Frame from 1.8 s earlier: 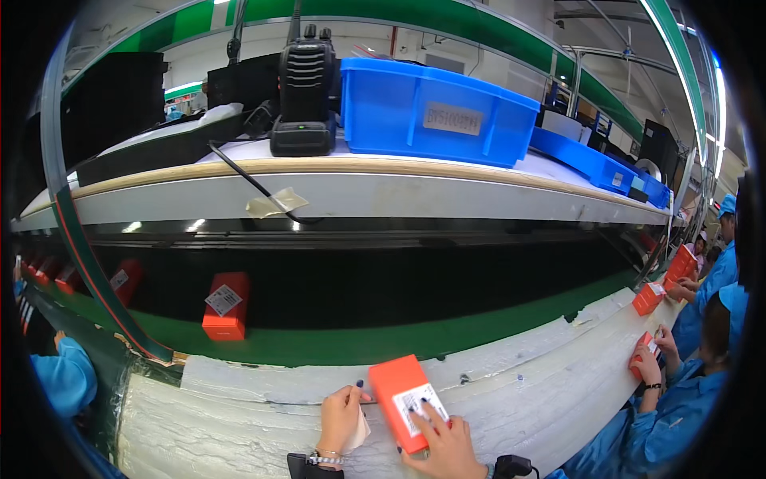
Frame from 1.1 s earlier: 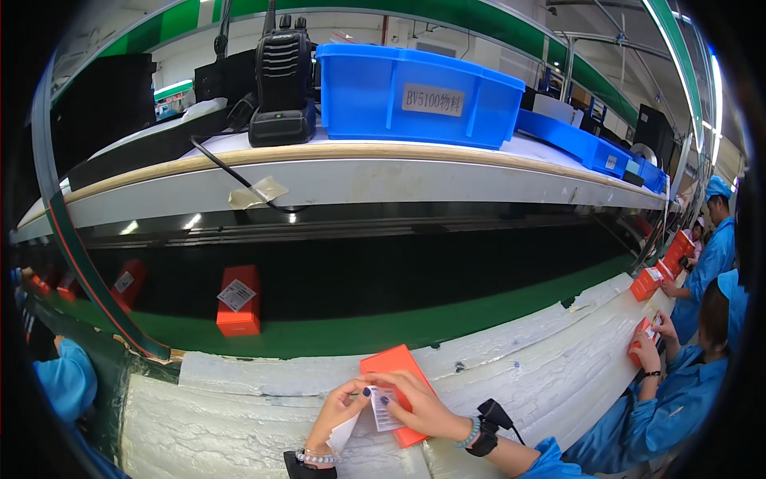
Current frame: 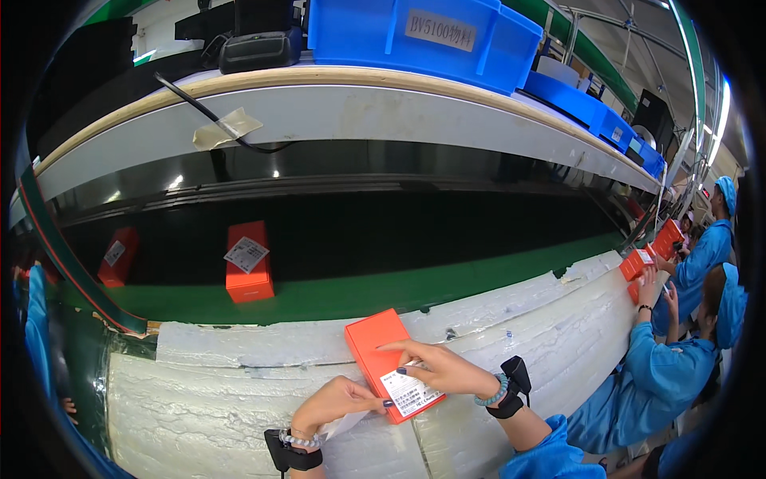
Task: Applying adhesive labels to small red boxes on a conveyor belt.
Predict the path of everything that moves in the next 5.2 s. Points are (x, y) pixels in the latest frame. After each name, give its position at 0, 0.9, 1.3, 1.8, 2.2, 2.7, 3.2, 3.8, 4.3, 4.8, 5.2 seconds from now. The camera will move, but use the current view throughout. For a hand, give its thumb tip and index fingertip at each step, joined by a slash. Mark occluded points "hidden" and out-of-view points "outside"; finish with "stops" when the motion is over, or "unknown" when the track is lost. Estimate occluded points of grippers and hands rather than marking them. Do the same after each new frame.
small red box: (390, 362) (390, 362) (390, 362) (399, 367) (638, 324) stops
small red box: (248, 261) (248, 261) (248, 261) (248, 261) (248, 261) (343, 250) (397, 360) stops
white printed label: (410, 389) (405, 391) (398, 393) (555, 361) (647, 314) (647, 314) (647, 314) (647, 314) (647, 314) (647, 314) hidden
white printed label: (245, 254) (245, 254) (245, 254) (245, 254) (245, 254) (347, 247) (409, 375) (405, 358) (381, 364) (373, 371) (428, 371)
white label backing papers: (343, 424) (355, 428) (355, 426) (312, 396) (336, 385) (339, 382) (342, 376) (353, 399) (339, 400) (335, 408) (343, 412)
left hand: (381, 400)/(381, 403) (392, 413)/(390, 413) (392, 412)/(392, 411) (302, 342)/(326, 364) (324, 336)/(337, 357) (312, 336)/(335, 354) (318, 334)/(331, 345) (359, 347)/(367, 353) (356, 349)/(360, 346) (346, 354)/(354, 348) (366, 360)/(366, 365)
right hand: (409, 371)/(383, 348) (406, 373)/(385, 357) (402, 378)/(383, 363) (386, 387)/(380, 370) (495, 317)/(489, 292) (336, 284)/(353, 250) (403, 409)/(413, 372) (421, 368)/(412, 346) (379, 364)/(371, 337) (398, 374)/(373, 365) (439, 357)/(423, 320)

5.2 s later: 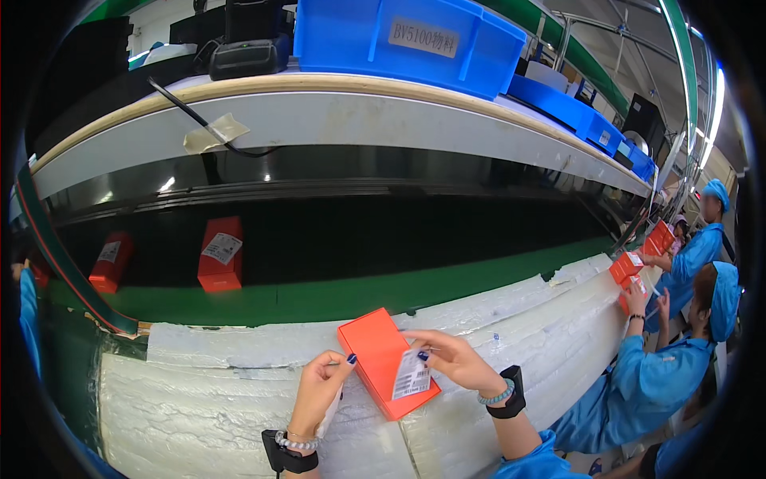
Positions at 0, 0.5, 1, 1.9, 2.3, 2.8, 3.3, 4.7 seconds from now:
small red box: (387, 363) (387, 363) (387, 363) (391, 357) (545, 317) (545, 317) (545, 317) hidden
small red box: (220, 254) (220, 254) (220, 254) (220, 254) (220, 254) (311, 241) (362, 332) (384, 340)
white printed label: (412, 374) (405, 386) (407, 387) (521, 346) (554, 329) (554, 329) (554, 329) hidden
white printed label: (221, 248) (221, 248) (221, 248) (221, 248) (221, 248) (318, 242) (366, 338) (457, 388)
white label backing papers: (329, 414) (346, 431) (350, 431) (325, 394) (340, 390) (343, 388) (337, 386) (335, 356)
left hand: (353, 363)/(352, 367) (385, 410)/(381, 408) (387, 411)/(384, 408) (308, 345)/(323, 375) (322, 340)/(333, 367) (326, 340)/(338, 366) (328, 341)/(332, 341) (321, 337)/(326, 337)
right hand: (425, 360)/(408, 323) (407, 379)/(382, 354) (408, 377)/(381, 356) (373, 384)/(362, 367) (470, 325)/(468, 306) (298, 277)/(321, 242) (367, 374)/(377, 326) (425, 313)/(424, 297)

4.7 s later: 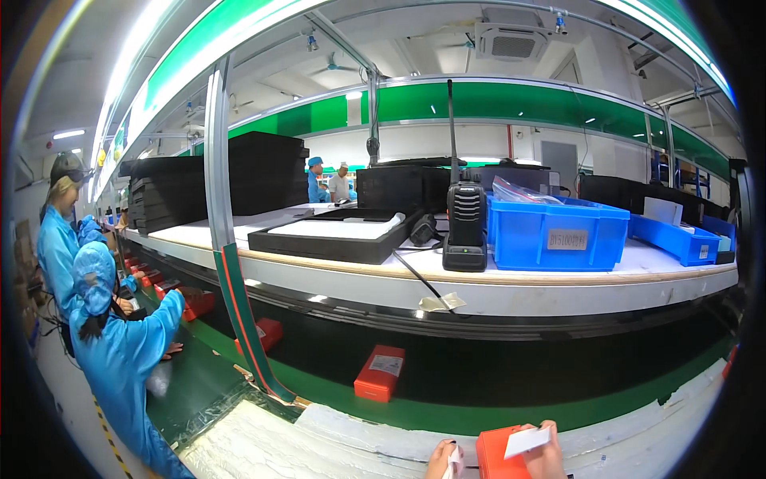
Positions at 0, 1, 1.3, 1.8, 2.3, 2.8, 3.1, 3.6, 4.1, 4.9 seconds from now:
small red box: (503, 456) (503, 456) (503, 456) (503, 456) (503, 456) (506, 462) (512, 461) (519, 461) (522, 458) (525, 455)
white printed label: (527, 442) (523, 472) (529, 469) (537, 470) (559, 466) (583, 471) (601, 451) (589, 437) (568, 443) (553, 455)
white label backing papers: (454, 463) outside outside hidden hidden hidden hidden hidden hidden hidden
left hand: (448, 447)/(453, 448) (419, 463)/(432, 474) outside outside (431, 457)/(430, 447) outside/(485, 458) outside/(486, 459) outside/(486, 460) outside/(487, 460) outside/(487, 461)
right hand: (538, 436)/(540, 424) (521, 445)/(523, 419) (524, 441)/(525, 414) (517, 448)/(520, 422) (520, 453)/(526, 429) (523, 461)/(525, 442) (528, 459)/(527, 442) (527, 461)/(524, 448) (524, 464)/(522, 451) (518, 468)/(516, 456)

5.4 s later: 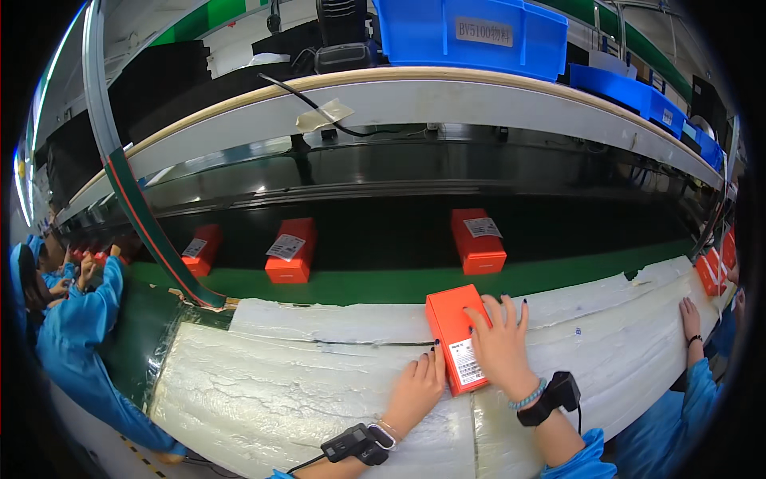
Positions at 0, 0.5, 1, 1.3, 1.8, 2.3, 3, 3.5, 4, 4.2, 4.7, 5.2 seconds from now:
small red box: (462, 338) (491, 335) (702, 323) (702, 323) (702, 323) (702, 323) (702, 323) hidden hidden hidden hidden hidden
small red box: (478, 241) (478, 241) (478, 241) (525, 231) (522, 258) (481, 364) (462, 369) stops
white printed label: (468, 360) (501, 373) (711, 309) (711, 309) (711, 309) (711, 309) (711, 309) hidden hidden hidden hidden hidden
white printed label: (481, 226) (481, 226) (481, 226) (529, 220) (540, 240) (526, 350) (464, 400) (555, 348) (476, 389) (469, 390) (456, 388) (434, 399)
white label backing papers: hidden hidden hidden hidden hidden hidden hidden (412, 388) (410, 426) stops
left hand: (434, 371)/(436, 346) (434, 377)/(437, 361) (437, 373)/(446, 355) (438, 375)/(449, 357) (433, 374)/(442, 358) (441, 369)/(436, 370) (440, 379)/(441, 374) (409, 356)/(414, 364) (447, 410)/(432, 409) (445, 414)/(430, 412) (442, 416)/(427, 416) (435, 405)/(424, 410)
right hand: (475, 334)/(473, 312) (468, 348)/(461, 338) (535, 294)/(544, 253) (507, 266)/(527, 239) (510, 287)/(534, 266) (475, 419)/(499, 382) (448, 386)/(431, 355) (529, 347)/(533, 328) (476, 374)/(459, 347) (474, 376)/(458, 350) (471, 376)/(457, 356) (460, 388)/(449, 369)

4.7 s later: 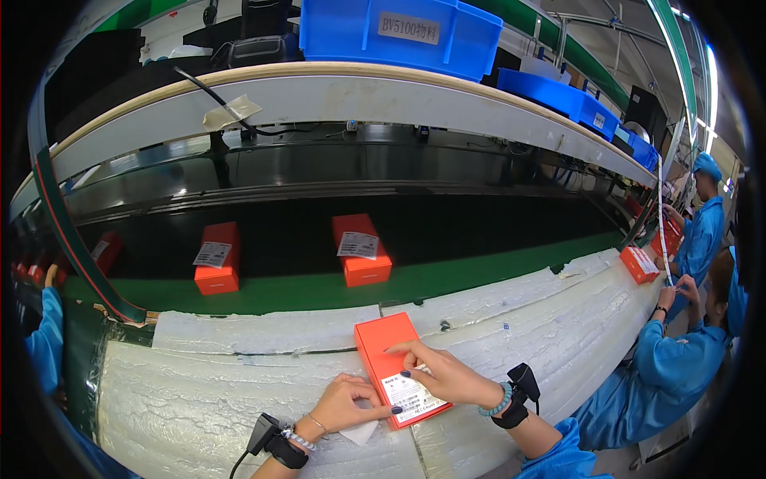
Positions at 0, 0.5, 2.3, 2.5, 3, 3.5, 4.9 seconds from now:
small red box: (360, 249) (360, 249) (373, 344) (367, 350) (367, 350) (367, 350) (330, 345)
white printed label: (412, 394) (394, 402) (632, 298) (632, 298) hidden hidden hidden
white printed label: (358, 244) (358, 244) (330, 336) (313, 346) (361, 314) (328, 364) hidden
white label backing papers: (359, 431) (356, 429) (335, 382) (327, 382) (324, 360) (316, 412) (305, 406)
left hand: (390, 414)/(375, 414) (381, 403)/(370, 409) (339, 347)/(345, 346) (330, 342)/(338, 341) (301, 334)/(312, 341) (353, 387)/(349, 393) (341, 389)/(333, 397)
right hand: (412, 372)/(395, 354) (403, 384)/(388, 367) (370, 392)/(370, 354) (359, 359)/(342, 331) (397, 341)/(399, 310) (371, 359)/(352, 332) (344, 373)/(331, 353)

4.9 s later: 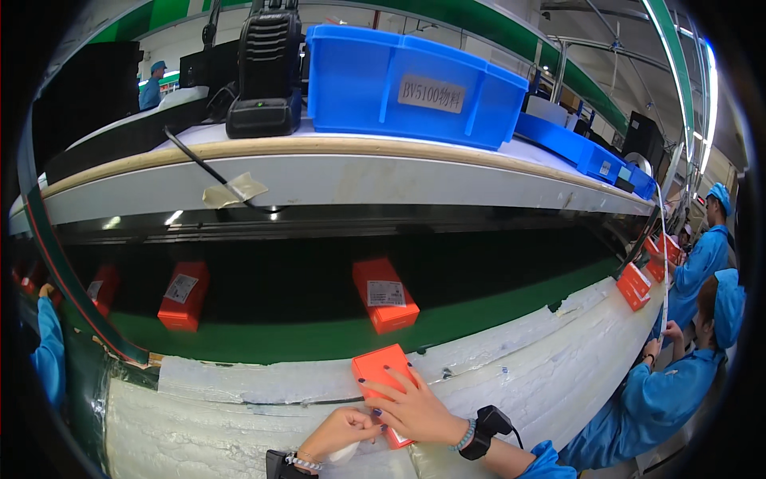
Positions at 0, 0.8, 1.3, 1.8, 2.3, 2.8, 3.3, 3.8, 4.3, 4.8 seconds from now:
small red box: (390, 390) (626, 333) (626, 333) (626, 333) (626, 333) (626, 333) (626, 333) (626, 333) hidden hidden
small red box: (384, 295) (410, 288) (403, 393) (408, 393) (408, 393) (408, 393) (408, 393) (408, 393) (407, 391) (571, 333)
white printed label: (385, 293) (419, 287) (405, 401) (391, 413) (460, 361) (426, 415) (429, 416) (426, 415) (519, 379) (582, 341)
white label backing papers: (343, 451) (356, 440) (358, 437) (354, 437) (366, 423) (359, 458) (365, 461) (367, 459) (347, 447) hidden
left hand: (381, 431)/(372, 441) (361, 390)/(378, 411) (365, 390)/(371, 392) (367, 395)/(373, 393) (357, 386)/(363, 391) (397, 427)/(396, 434) (409, 434)/(403, 440) (407, 435)/(404, 437) (356, 392)/(368, 415) (351, 385)/(368, 406)
right hand: (384, 416)/(370, 398) (411, 319)/(423, 294) (399, 444)/(401, 404) (382, 407)/(359, 380) (455, 370)/(462, 349) (418, 401)/(394, 381) (419, 399)/(394, 380) (416, 398)/(394, 381) (394, 423)/(384, 407) (466, 352)/(463, 330)

